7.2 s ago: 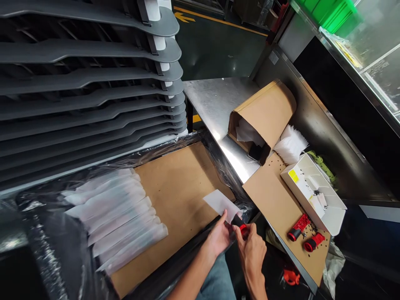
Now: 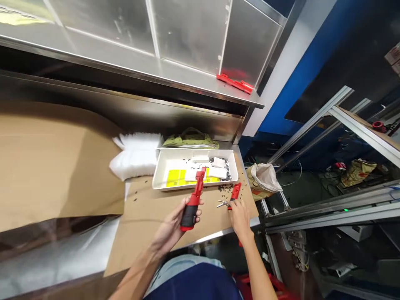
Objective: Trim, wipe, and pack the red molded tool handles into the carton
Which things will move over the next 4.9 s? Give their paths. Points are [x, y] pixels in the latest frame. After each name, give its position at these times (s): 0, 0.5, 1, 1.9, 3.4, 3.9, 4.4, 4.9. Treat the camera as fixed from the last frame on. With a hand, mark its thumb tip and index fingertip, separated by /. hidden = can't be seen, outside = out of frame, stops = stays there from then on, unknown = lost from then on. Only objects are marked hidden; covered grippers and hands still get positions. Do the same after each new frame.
red and black tool handle: [193, 201] [194, 190] [194, 191] [202, 191] [206, 197] stops
metal nail clippers: [223, 203] [215, 199] [213, 204] [221, 206] [216, 220] [220, 222] [217, 221] [222, 221]
left hand: [191, 198]/[200, 197] [190, 190]/[196, 185] [189, 186]/[207, 182] [200, 182]/[209, 178] [206, 187]/[216, 182] [205, 188]/[217, 183] [208, 188]/[218, 183] [209, 188]/[219, 183]
right hand: [231, 210]/[229, 206] [212, 195]/[213, 197] [213, 205]/[212, 197] [221, 214]/[229, 204] [214, 231]/[220, 223] [220, 234]/[227, 222] [215, 232]/[223, 224] [221, 231]/[228, 223]

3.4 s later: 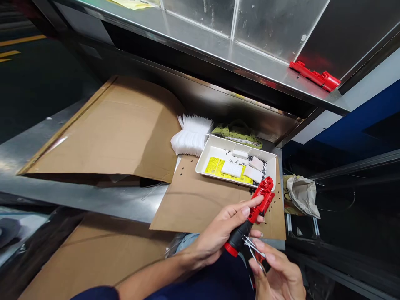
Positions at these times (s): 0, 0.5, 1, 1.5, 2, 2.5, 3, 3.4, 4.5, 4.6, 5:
metal nail clippers: [254, 249] [258, 253] [255, 252] [261, 256] [256, 252] [257, 250] [270, 257] [257, 249] [266, 253] [267, 253] [260, 248]
left hand: [255, 208]/[262, 198] [254, 208]/[262, 199] [259, 212]/[265, 200] [260, 212]/[266, 201] [263, 214]/[270, 203] [258, 209]/[265, 200] [257, 207]/[265, 198] [258, 207]/[265, 199] [258, 208]/[264, 199] [257, 206]/[264, 198] [255, 204]/[262, 195]
right hand: [250, 263]/[262, 261] [255, 268]/[271, 266] [252, 267]/[265, 266] [259, 269]/[272, 269] [253, 262]/[264, 264] [254, 264]/[268, 265] [266, 274]/[282, 274] [256, 260]/[267, 261] unknown

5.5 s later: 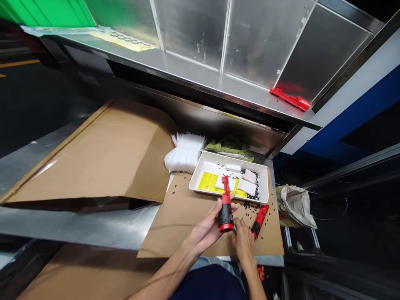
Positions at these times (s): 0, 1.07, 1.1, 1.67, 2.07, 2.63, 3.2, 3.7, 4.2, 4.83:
red and black tool handle: [226, 206] [222, 229] [222, 229] [222, 240] [223, 229] [215, 200] [222, 212] [221, 219] [221, 222] [221, 206]
left hand: [223, 198]/[233, 197] [229, 246]/[232, 228] [229, 246]/[232, 229] [229, 261]/[234, 237] unknown
right hand: [236, 229]/[234, 218] [247, 241]/[242, 237] [247, 241]/[242, 236] [246, 240]/[246, 247] [251, 239]/[247, 240] [252, 214]/[249, 213] [241, 229]/[237, 226] [244, 228]/[239, 229] [243, 229]/[241, 231] [267, 227]/[258, 238]

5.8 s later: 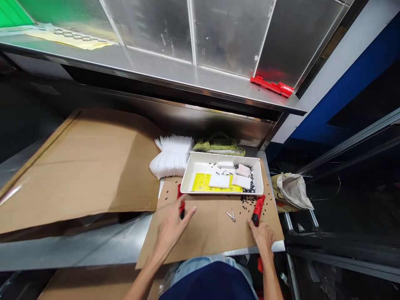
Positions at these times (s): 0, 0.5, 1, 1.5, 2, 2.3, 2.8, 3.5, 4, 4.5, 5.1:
red and black tool handle: [258, 211] [266, 226] hidden hidden hidden [233, 208] [204, 208] hidden [225, 209] [197, 199] [210, 208]
metal nail clippers: [231, 216] [231, 216] [231, 216] [231, 216] [231, 216] [231, 216] [231, 216] [231, 216] [231, 216] [231, 216] [248, 221]
left hand: [194, 207]/[186, 197] [249, 244]/[255, 218] [239, 243]/[244, 226] [242, 247]/[249, 228] [239, 245]/[251, 236] [229, 219]/[236, 202] [220, 215]/[227, 194] [234, 230]/[237, 217] [227, 221]/[232, 204] [211, 207]/[218, 190] [218, 199]/[232, 195]
right hand: [249, 219]/[255, 229] [251, 243]/[255, 235] [249, 246]/[246, 241] [251, 242]/[245, 235] [250, 234]/[245, 233] [255, 233]/[256, 221] [253, 218]/[252, 214] [240, 225]/[236, 222] [247, 232]/[246, 221] [239, 221]/[237, 217] [250, 219]/[247, 211]

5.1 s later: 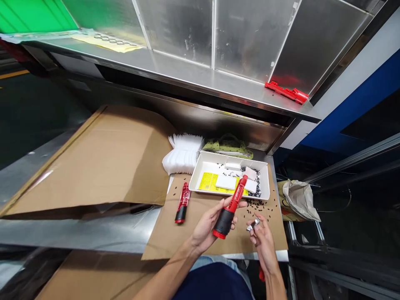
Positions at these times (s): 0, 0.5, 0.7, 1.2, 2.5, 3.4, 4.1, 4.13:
red and black tool handle: [231, 207] [245, 218] [247, 222] [248, 227] [252, 227] [253, 229] [255, 232] [255, 232]
metal nail clippers: [253, 225] [277, 254] [263, 262] [252, 265] [258, 265] [260, 268] [260, 271] [263, 274]
left hand: [227, 199]/[241, 196] [244, 212]/[253, 207] [247, 216]/[255, 211] [249, 221]/[258, 211] [250, 219]/[261, 215] [251, 218]/[263, 216] [254, 221]/[265, 219] [254, 221]/[265, 219]
right hand: [255, 223]/[252, 214] [269, 260]/[270, 246] [263, 268]/[284, 258] [257, 269]/[262, 270] [256, 273]/[264, 272] [264, 276]/[272, 279] [262, 276]/[268, 284] [264, 278]/[270, 287]

